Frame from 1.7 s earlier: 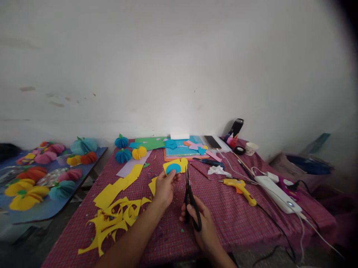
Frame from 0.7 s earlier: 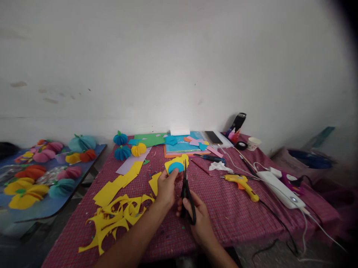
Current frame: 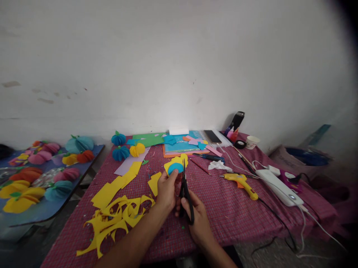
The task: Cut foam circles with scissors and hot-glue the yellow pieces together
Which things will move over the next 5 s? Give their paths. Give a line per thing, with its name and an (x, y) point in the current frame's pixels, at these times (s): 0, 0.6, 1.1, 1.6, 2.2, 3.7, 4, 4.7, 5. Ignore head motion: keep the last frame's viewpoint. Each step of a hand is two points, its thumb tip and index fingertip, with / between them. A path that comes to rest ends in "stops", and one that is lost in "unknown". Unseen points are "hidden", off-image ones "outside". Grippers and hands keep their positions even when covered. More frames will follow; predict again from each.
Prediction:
black-handled scissors: (185, 188) (185, 188) (185, 189) (185, 190) (185, 190) (189, 191) (190, 191) (192, 193) (193, 193)
left hand: (177, 170)/(176, 170) (177, 170)/(176, 170) (177, 170)/(176, 169) (178, 170)/(176, 169) (178, 170)/(176, 170) (181, 172)/(180, 170) stops
right hand: (182, 199)/(179, 194) (184, 199)/(180, 197) (183, 200)/(180, 197) (183, 199)/(180, 196) (182, 199)/(180, 199) (189, 201)/(185, 197) (189, 200)/(186, 197) (192, 202)/(188, 197) (192, 202)/(189, 197)

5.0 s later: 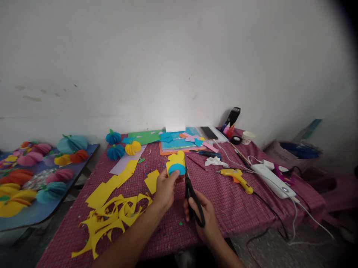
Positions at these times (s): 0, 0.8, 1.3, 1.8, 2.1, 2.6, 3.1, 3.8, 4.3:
black-handled scissors: (189, 190) (191, 190) (192, 190) (194, 191) (195, 192) (198, 192) (199, 193) (202, 195) (203, 196)
blue circle template with yellow foam piece: (177, 169) (178, 170) (179, 171) (180, 172) (181, 172) (183, 173) (183, 174) (185, 176) (186, 177)
left hand: (180, 171)/(178, 169) (181, 171)/(180, 170) (181, 172)/(180, 171) (182, 172)/(181, 171) (183, 174)/(182, 170) (185, 175)/(184, 172) (186, 175)/(185, 172) (188, 177)/(187, 175) (189, 179)/(188, 176)
right hand: (189, 199)/(185, 194) (192, 199)/(188, 192) (193, 201)/(189, 193) (194, 200)/(190, 194) (196, 202)/(192, 195) (200, 203)/(195, 195) (201, 204)/(196, 199) (204, 206)/(199, 198) (206, 206)/(200, 198)

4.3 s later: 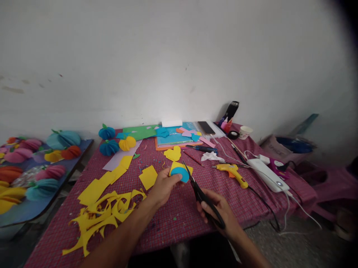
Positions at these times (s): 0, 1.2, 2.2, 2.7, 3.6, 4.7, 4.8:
black-handled scissors: (197, 191) (201, 193) (202, 195) (204, 197) (207, 201) stops
blue circle template with yellow foam piece: (181, 173) (183, 177) (184, 179) (185, 181) (187, 186) (188, 189) (188, 189)
left hand: (183, 175)/(183, 172) (185, 179)/(185, 177) (186, 182)/(186, 180) (186, 184)/(187, 184) (188, 189)/(189, 187) (189, 193)/(190, 192) (189, 193)/(190, 192)
right hand: (200, 202)/(195, 194) (204, 204)/(200, 200) (206, 206)/(199, 198) (207, 208)/(200, 199) (212, 213)/(203, 202) stops

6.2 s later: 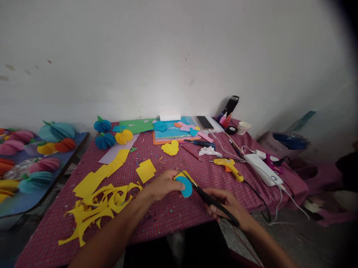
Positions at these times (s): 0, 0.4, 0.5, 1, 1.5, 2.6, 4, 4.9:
black-handled scissors: (204, 197) (205, 196) (205, 196) (206, 198) (205, 198) (205, 199) hidden (215, 184)
left hand: (185, 189)/(186, 187) (185, 188)/(186, 187) (185, 188)/(185, 187) (185, 189)/(186, 188) (186, 190)/(186, 189) (184, 196)/(189, 192) (182, 182)/(185, 179) (184, 179)/(180, 180)

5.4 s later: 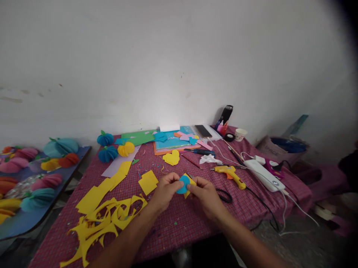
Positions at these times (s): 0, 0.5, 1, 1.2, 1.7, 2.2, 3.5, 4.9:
black-handled scissors: (217, 192) (208, 191) (212, 192) (219, 190) (202, 201) (196, 204) (190, 193) (191, 192)
blue circle template with yellow foam piece: (185, 185) (180, 180) (179, 178) (179, 177) (175, 174) (173, 172) (175, 175) (178, 177)
left hand: (184, 183)/(179, 186) (179, 177)/(174, 181) (178, 175)/(173, 180) (177, 175)/(173, 179) (174, 172)/(170, 176) (172, 170)/(168, 174) (175, 174)/(172, 179) (177, 175)/(174, 181)
right hand: (187, 184)/(191, 190) (212, 195)/(208, 190) (222, 204)/(214, 191) (228, 200)/(217, 188) (209, 224)/(198, 200) (202, 226)/(193, 208) (193, 209)/(188, 198) (192, 206)/(187, 194)

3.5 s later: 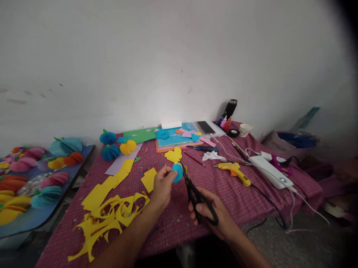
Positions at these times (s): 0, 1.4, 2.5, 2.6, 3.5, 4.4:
black-handled scissors: (192, 191) (194, 189) (198, 191) (199, 191) (202, 193) (204, 195)
blue circle template with yellow foam piece: (177, 173) (180, 175) (182, 176) (182, 177) (184, 181) (186, 185)
left hand: (177, 171)/(174, 177) (179, 173)/(176, 178) (181, 175)/(176, 180) (182, 176)/(176, 180) (184, 178)/(178, 182) (187, 183)/(180, 185)
right hand: (196, 207)/(191, 196) (194, 204)/(190, 192) (199, 202)/(195, 193) (201, 203)/(196, 192) (206, 203)/(199, 194) (209, 205)/(201, 194)

